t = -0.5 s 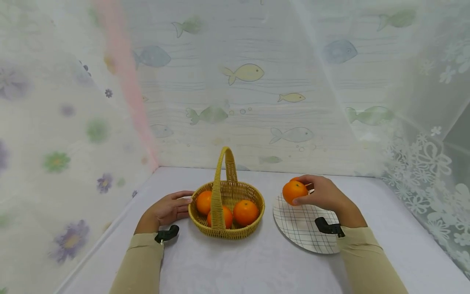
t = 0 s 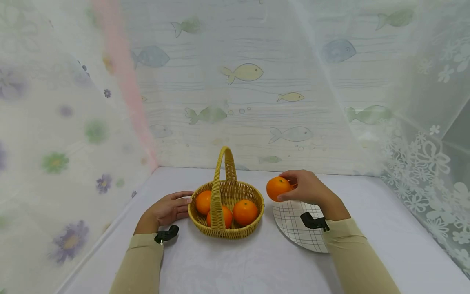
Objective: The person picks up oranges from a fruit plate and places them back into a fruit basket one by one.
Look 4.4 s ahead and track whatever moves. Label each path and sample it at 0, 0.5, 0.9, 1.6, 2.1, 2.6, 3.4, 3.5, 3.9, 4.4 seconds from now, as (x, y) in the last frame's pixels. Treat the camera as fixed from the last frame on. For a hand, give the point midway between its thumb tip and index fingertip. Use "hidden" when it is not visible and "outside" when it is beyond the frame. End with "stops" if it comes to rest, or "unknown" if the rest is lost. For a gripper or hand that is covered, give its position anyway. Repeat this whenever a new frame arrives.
orange: (278, 189) (264, 186) (254, 186) (242, 190) (237, 193) stops
right hand: (275, 188) (261, 186) (252, 185) (239, 187) (233, 192) (233, 194) (242, 191) (246, 190) (267, 183) (291, 179)

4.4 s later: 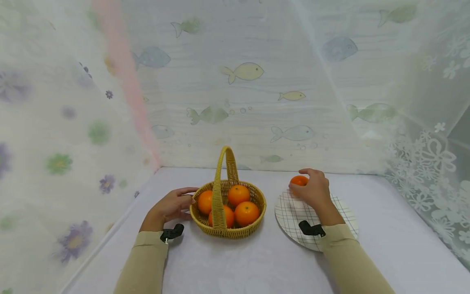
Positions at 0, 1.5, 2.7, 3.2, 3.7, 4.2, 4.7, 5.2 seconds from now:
orange: (300, 185) (297, 185) (278, 185) (272, 186) (265, 186) (257, 190) (253, 190) (252, 191)
right hand: (293, 178) (296, 182) (277, 185) (270, 186) (264, 187) (256, 191) stops

